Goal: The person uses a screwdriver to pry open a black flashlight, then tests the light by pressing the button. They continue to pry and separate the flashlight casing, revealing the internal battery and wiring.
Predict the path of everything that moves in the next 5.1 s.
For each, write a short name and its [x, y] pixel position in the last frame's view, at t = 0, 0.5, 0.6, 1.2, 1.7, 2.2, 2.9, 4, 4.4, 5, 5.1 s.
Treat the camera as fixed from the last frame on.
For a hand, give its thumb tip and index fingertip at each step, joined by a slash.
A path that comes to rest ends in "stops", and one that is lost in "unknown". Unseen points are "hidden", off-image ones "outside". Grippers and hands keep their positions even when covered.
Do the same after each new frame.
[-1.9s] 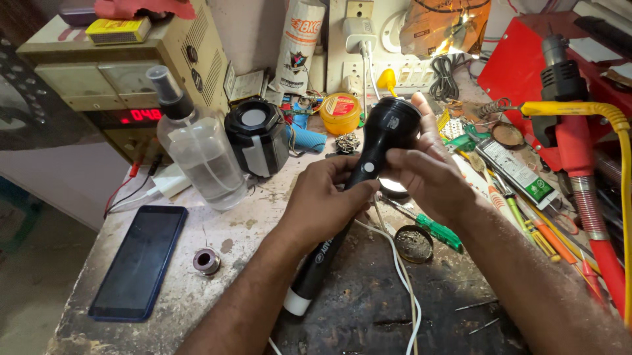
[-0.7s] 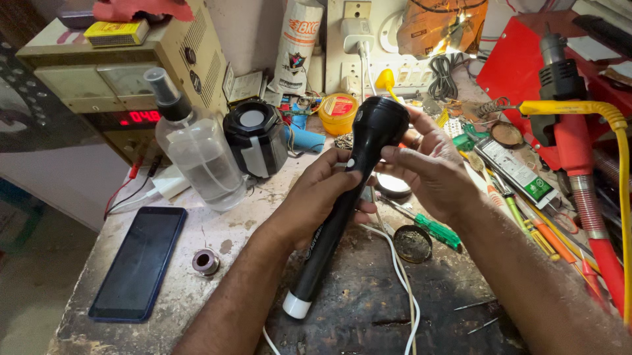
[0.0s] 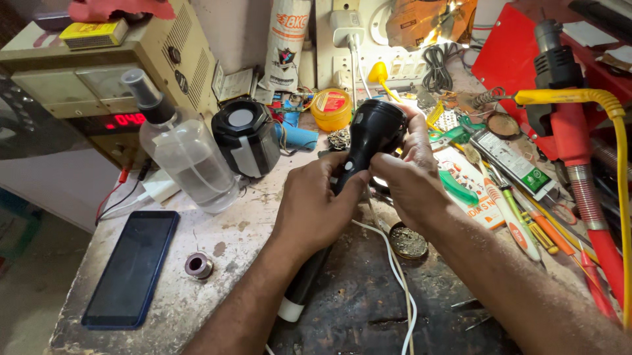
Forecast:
black flashlight: [341, 202] [340, 204] [341, 206] [339, 205] [330, 167] [316, 167] [323, 161] [326, 168] stops
green-handled screwdriver: [425, 224] [425, 224] [425, 224] [425, 224] [425, 224] [480, 187] [384, 267] [393, 248] [395, 242] [399, 238] [398, 237]
small white switch button: [349, 166] [348, 178] [349, 180] hidden hidden hidden hidden hidden hidden hidden hidden
left hand: [363, 177]/[350, 162] [366, 190]/[355, 172] [364, 196]/[352, 182] [354, 175]/[353, 174] [318, 143]/[350, 166] [307, 141]/[325, 155] [305, 150]/[331, 146] [308, 154]/[336, 153] [311, 154]/[338, 154] stops
right hand: [372, 161]/[386, 107] [425, 117]/[397, 105] [423, 118]/[397, 105] [384, 134]/[378, 120] [416, 205]/[435, 194] [454, 187]/[468, 167] [380, 276]/[416, 245] [413, 248]/[422, 228] [420, 244]/[436, 210] [423, 236]/[435, 204] [416, 250]/[429, 209]

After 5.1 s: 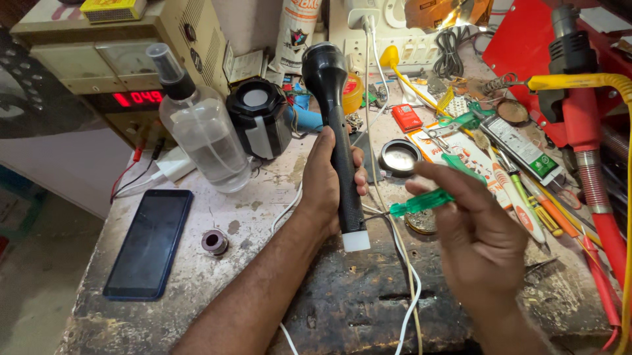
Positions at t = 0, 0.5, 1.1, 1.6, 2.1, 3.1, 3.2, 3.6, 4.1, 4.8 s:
black flashlight: [341, 146] [341, 146] [342, 146] [343, 144] [344, 144] [343, 145] [342, 144] [342, 145] [353, 145] [367, 158]
green-handled screwdriver: [414, 205] [414, 207] [415, 200] [413, 200] [408, 201] [407, 196] [408, 201] [415, 194] [460, 164] hidden
left hand: [325, 128]/[347, 133] [332, 130]/[346, 136] [334, 134]/[345, 143] [332, 132]/[347, 142] [332, 131]/[358, 133] [328, 133]/[353, 135] [328, 133]/[352, 136] [328, 132]/[347, 145] [354, 135]/[351, 135] [378, 156]/[370, 154]
right hand: [430, 219]/[445, 179] [436, 210]/[441, 179] [442, 209]/[448, 176] [440, 205]/[445, 171] [432, 211]/[436, 171] [412, 208]/[427, 164] [413, 199]/[428, 164] [440, 192]/[449, 152] [464, 164]/[473, 156] [368, 133]/[360, 137]

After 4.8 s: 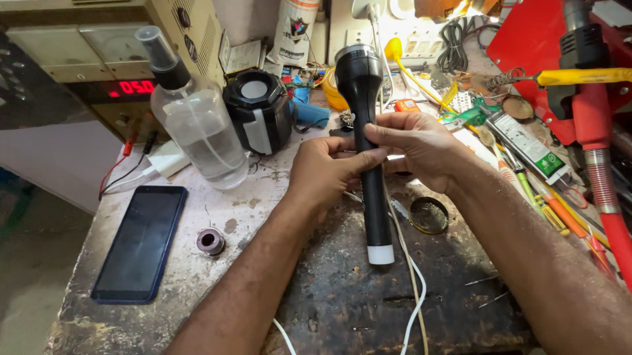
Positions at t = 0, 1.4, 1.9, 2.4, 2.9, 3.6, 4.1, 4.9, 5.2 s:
black flashlight: [369, 154] [372, 130] [375, 143] [381, 144] [370, 139] [371, 143] [362, 140] [346, 140] [345, 141]
green-handled screwdriver: hidden hidden hidden hidden hidden hidden [460, 156] [412, 216] [401, 220]
left hand: [382, 153]/[373, 150] [382, 159]/[357, 143] [372, 136]/[381, 149] [378, 140]/[387, 147] [378, 140]/[376, 141] [376, 139]/[377, 144] [352, 124]/[370, 144] [334, 129]/[359, 142] [334, 131]/[358, 142]
right hand: [371, 128]/[362, 132] [387, 113]/[376, 100] [405, 66]/[433, 32] [420, 71]/[437, 40] [391, 106]/[428, 36] [389, 108]/[425, 37] [500, 164]/[513, 152] [424, 222]/[456, 199] [407, 234]/[442, 210]

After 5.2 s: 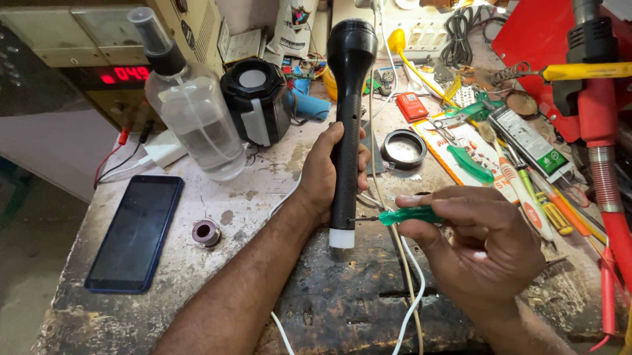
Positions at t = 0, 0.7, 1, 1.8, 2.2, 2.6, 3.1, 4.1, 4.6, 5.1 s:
black flashlight: [348, 134] [356, 132] [367, 145] [373, 167] [366, 168] [367, 173] [363, 174] [351, 171] [355, 173] [353, 178]
green-handled screwdriver: [403, 215] [508, 117] [469, 131] hidden hidden [473, 144] stops
left hand: [337, 124]/[361, 136] [346, 124]/[364, 128] [368, 133]/[372, 134] [379, 118]/[369, 99] [371, 116]/[362, 125] [369, 119]/[365, 130] [370, 123]/[363, 138] [343, 122]/[348, 134] [350, 126]/[352, 129] [367, 143]/[354, 139]
right hand: [408, 229]/[445, 206] [486, 128]/[512, 87] [441, 129]/[452, 99] [372, 88]/[383, 53] [368, 90]/[386, 64] [370, 90]/[384, 61] [370, 95]/[382, 65] [363, 94]/[372, 65] [372, 98]/[375, 72] [389, 142]/[404, 112]

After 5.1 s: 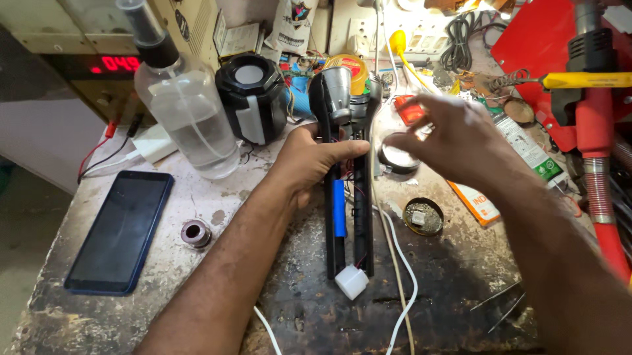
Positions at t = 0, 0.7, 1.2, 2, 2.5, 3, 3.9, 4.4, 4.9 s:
black flashlight: [349, 180] [347, 181] [352, 177] [374, 179] [376, 181] [375, 180] [371, 182] [377, 182] [378, 184]
small white switch button: [419, 218] [380, 147] [396, 138] hidden hidden hidden hidden [407, 114] [398, 115]
left hand: [364, 145]/[351, 140] [344, 133]/[347, 134] [350, 136]/[355, 134] [374, 152]/[376, 139] [356, 157]/[376, 139] [346, 152]/[367, 131] [345, 151]/[367, 127] [358, 143]/[372, 134] [363, 146]/[380, 141]
right hand: [387, 145]/[403, 115] [396, 152]/[386, 136] [412, 133]/[394, 127] [398, 136]/[392, 140] [398, 138]/[390, 137] [397, 136]/[387, 134] [424, 141]/[419, 119] [427, 128]/[402, 112] [418, 130]/[398, 111]

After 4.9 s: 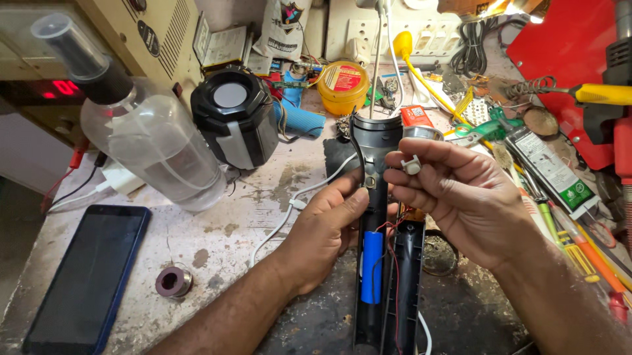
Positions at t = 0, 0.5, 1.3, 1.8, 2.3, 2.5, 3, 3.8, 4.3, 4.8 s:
small white switch button: [411, 166] [413, 165] [408, 170] [407, 171] [399, 169] [373, 175] [371, 180] stops
right hand: [432, 171]/[408, 146] [432, 163]/[404, 149] [427, 167]/[402, 150] [429, 168]/[407, 153] [408, 178]/[410, 152] [381, 186]/[381, 157] [386, 186]/[381, 163] [391, 183]/[384, 171] [382, 190]/[378, 164] [378, 192]/[373, 166]

